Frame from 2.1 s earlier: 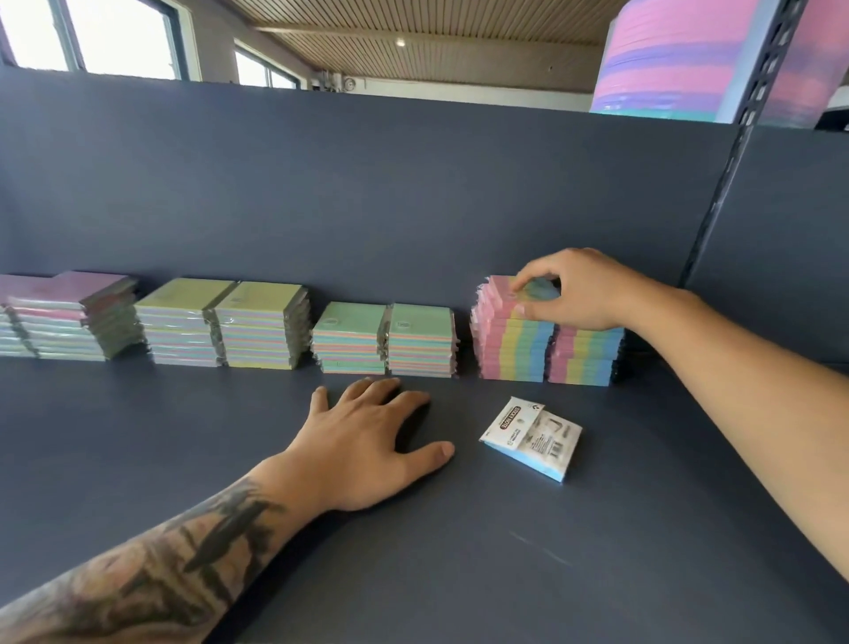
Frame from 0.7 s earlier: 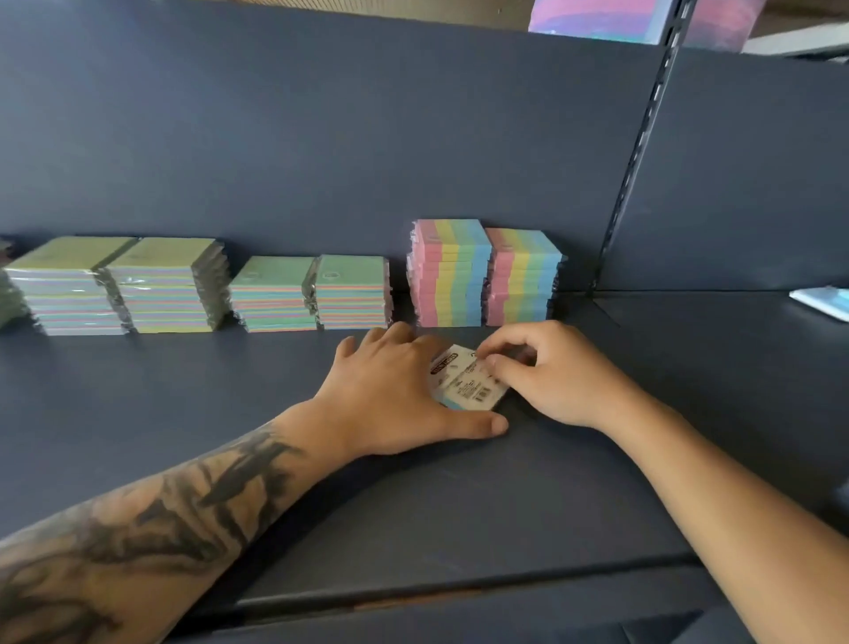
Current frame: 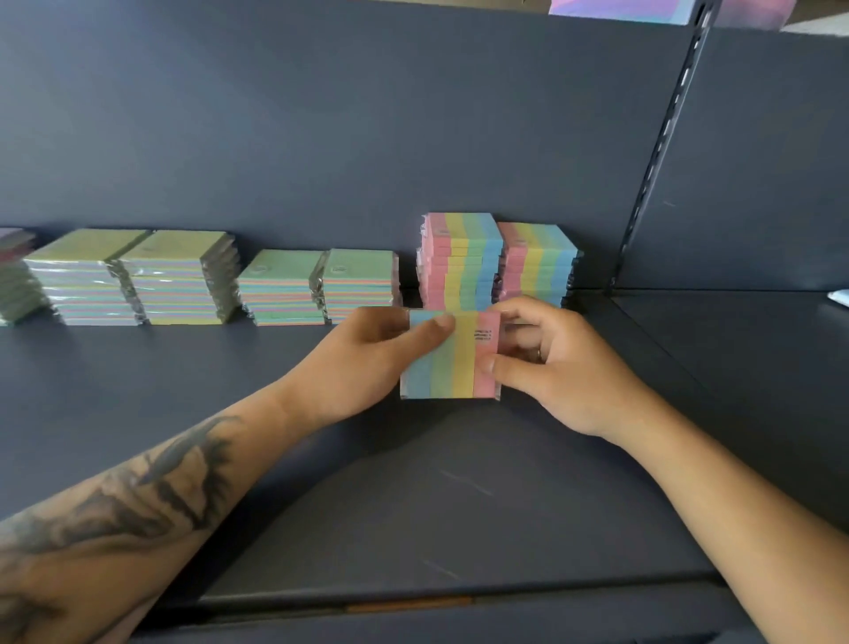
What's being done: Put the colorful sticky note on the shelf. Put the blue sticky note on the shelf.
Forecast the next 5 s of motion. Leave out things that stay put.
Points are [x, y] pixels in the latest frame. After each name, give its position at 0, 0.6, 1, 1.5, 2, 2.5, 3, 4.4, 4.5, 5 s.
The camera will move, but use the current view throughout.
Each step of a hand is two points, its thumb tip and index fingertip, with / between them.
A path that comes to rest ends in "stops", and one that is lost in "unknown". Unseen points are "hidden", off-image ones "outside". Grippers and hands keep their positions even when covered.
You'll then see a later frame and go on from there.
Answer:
rainbow striped sticky note pack: [451, 355] [471, 321] [460, 319] [464, 348] [545, 216] [536, 232] [535, 231] [576, 237] stops
left hand: [450, 324]/[455, 351] [445, 341]/[440, 339] [435, 312]/[440, 328] [439, 323]/[449, 341] [476, 413]/[452, 356] stops
right hand: [482, 366]/[472, 330] [480, 348]/[478, 322] [476, 349]/[484, 312] [447, 409]/[452, 323] [538, 259]/[532, 205] [529, 259]/[522, 222] [524, 253]/[517, 221] unknown

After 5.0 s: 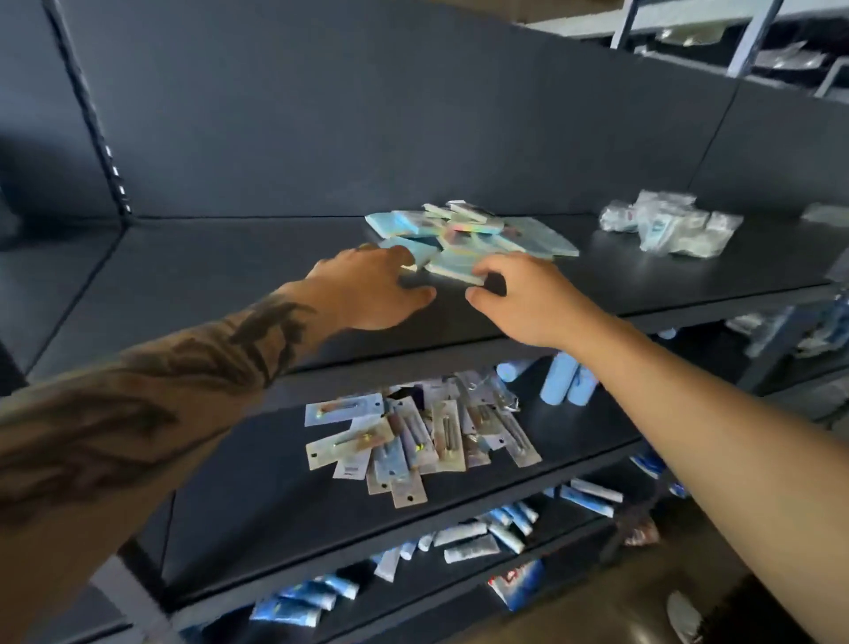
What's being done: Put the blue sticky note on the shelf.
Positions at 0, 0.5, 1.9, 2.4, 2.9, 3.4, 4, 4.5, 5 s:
blue sticky note pack: [413, 251] [405, 259] hidden hidden outside hidden hidden hidden hidden
blue sticky note pack: [459, 266] [454, 265] hidden hidden outside outside hidden hidden hidden
left hand: [437, 288]/[414, 260] [415, 272]/[405, 252] unknown
right hand: [466, 291]/[472, 270] [446, 279]/[456, 269] unknown

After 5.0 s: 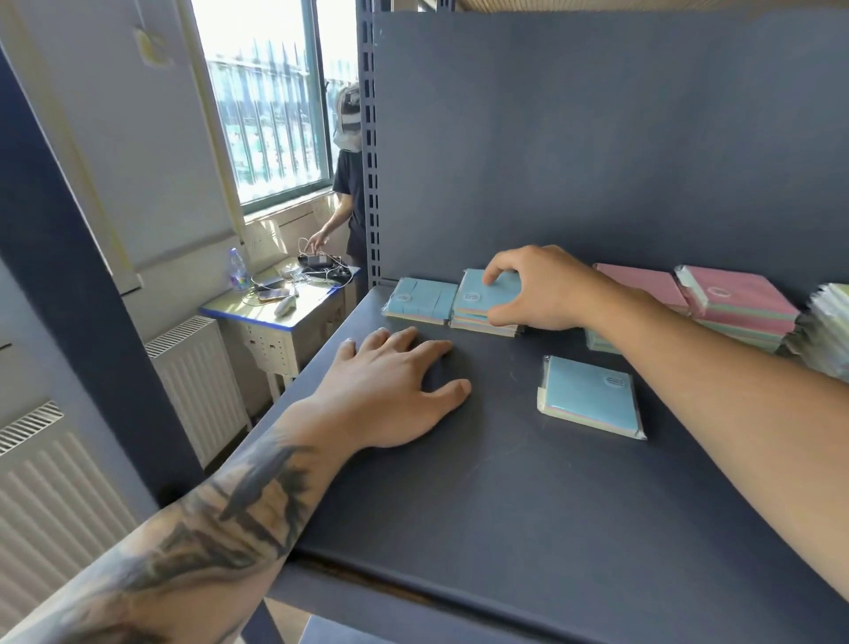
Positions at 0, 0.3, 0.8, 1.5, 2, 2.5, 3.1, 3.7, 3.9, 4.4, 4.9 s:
blue sticky note pack: [488, 293] [485, 300] [488, 300] [494, 310] stops
blue sticky note pack: [590, 396] [590, 396] [590, 396] [595, 399] [625, 389] [579, 362] [577, 387] [422, 295] [418, 296] stops
left hand: [472, 378]/[454, 336] [470, 378]/[454, 338] [471, 379]/[455, 340] [586, 417]/[555, 399] [571, 384]/[565, 344] [537, 334]/[530, 352] [553, 414]/[509, 348] [450, 426]/[419, 369] stops
right hand: [488, 317]/[485, 284] [482, 317]/[483, 295] [492, 319]/[484, 292] [584, 393]/[575, 365] [598, 368]/[605, 333] [600, 379]/[626, 347] [559, 422]/[560, 347] [426, 314]/[438, 274] [418, 311]/[434, 277] [416, 307]/[434, 284] [421, 317]/[436, 288]

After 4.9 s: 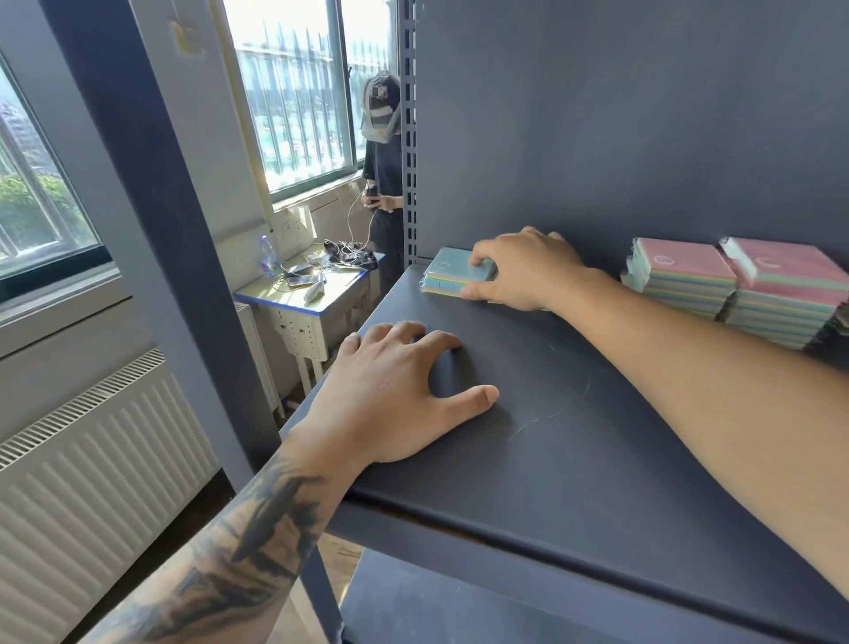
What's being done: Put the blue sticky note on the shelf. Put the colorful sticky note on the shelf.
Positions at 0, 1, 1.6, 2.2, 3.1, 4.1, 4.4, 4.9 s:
left hand: [494, 385]/[462, 339] outside unknown
right hand: [459, 292]/[473, 264] outside unknown

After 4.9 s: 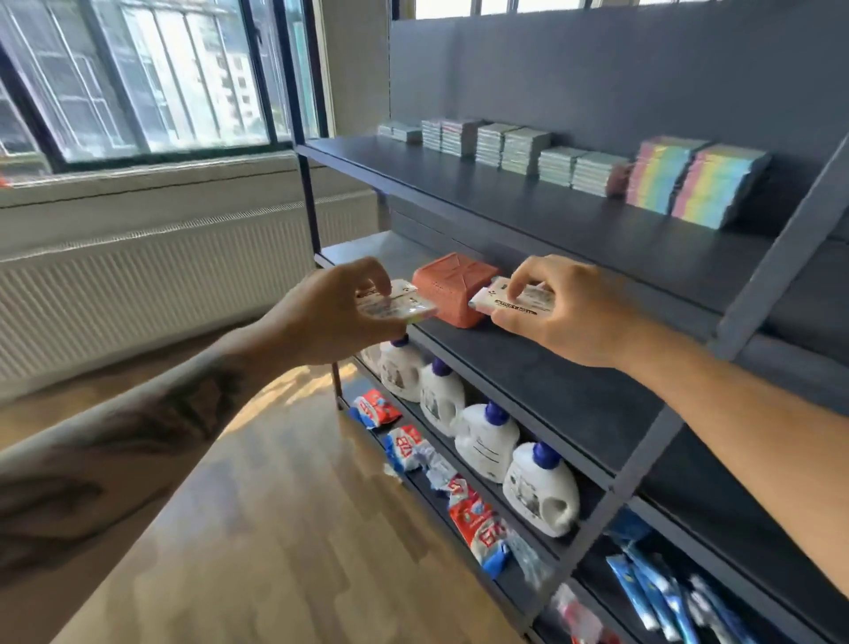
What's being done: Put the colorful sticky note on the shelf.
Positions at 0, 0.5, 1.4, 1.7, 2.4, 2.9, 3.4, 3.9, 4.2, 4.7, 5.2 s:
rainbow striped sticky note pack: [395, 303] [447, 212] [574, 199] [572, 196] [593, 164] [592, 156] [586, 166] [664, 130] [667, 138] [671, 140] [674, 137]
rainbow striped sticky note pack: [513, 299] [508, 184] [592, 154] [590, 138] stops
left hand: [409, 329]/[396, 296] [453, 231]/[447, 209] [561, 211]/[590, 189] [557, 210]/[579, 193] [577, 171]/[588, 171] [577, 156]/[589, 165] [579, 149]/[583, 176] [575, 197]/[587, 201] [576, 197]/[587, 202] [577, 199]/[588, 202] [585, 203]/[592, 204]
right hand: [492, 316]/[511, 301] [499, 212]/[514, 208] [610, 199]/[613, 193] [578, 192]/[579, 185] [600, 172]/[603, 166] [598, 165]/[612, 160] [563, 184]/[587, 155] [650, 148]/[662, 120] [648, 150]/[667, 135] [659, 151]/[668, 136] [657, 148]/[668, 122]

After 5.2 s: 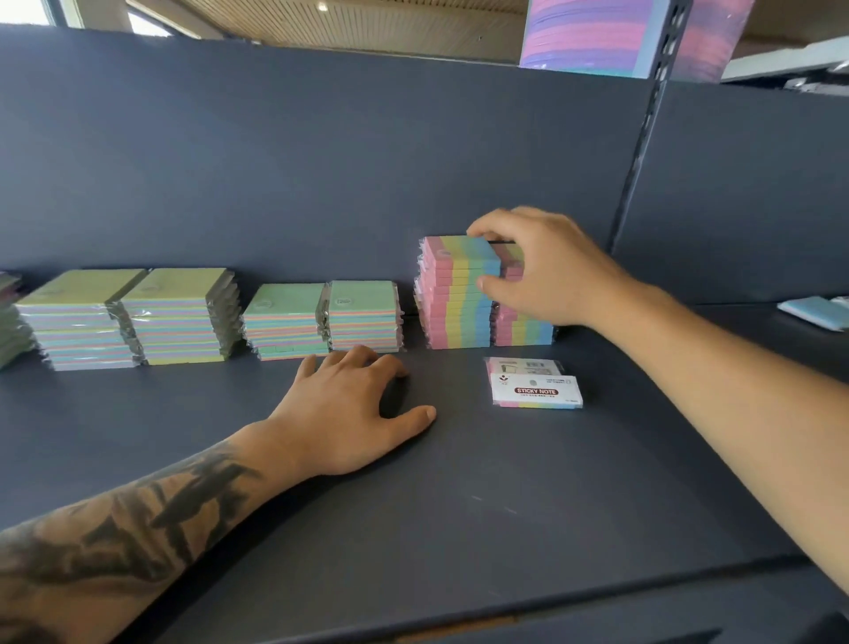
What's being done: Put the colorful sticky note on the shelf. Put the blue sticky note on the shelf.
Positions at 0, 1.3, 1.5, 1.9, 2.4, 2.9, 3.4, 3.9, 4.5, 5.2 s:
rainbow striped sticky note pack: [533, 382] [532, 347] [535, 356] [559, 251] [534, 249] [530, 250] [533, 247] [533, 247] hidden hidden
left hand: [435, 406]/[409, 380] [499, 325]/[507, 346] [503, 329]/[517, 347] [502, 348]/[473, 382] [516, 393]/[482, 374] [516, 396]/[482, 371] [515, 403]/[494, 370] outside/[633, 568] outside outside
right hand: [483, 278]/[471, 235] [531, 423]/[524, 326] [529, 414]/[530, 336] [553, 300]/[550, 246] [531, 276]/[531, 250] [525, 275]/[527, 253] [545, 370]/[542, 338] outside/[794, 603] outside outside

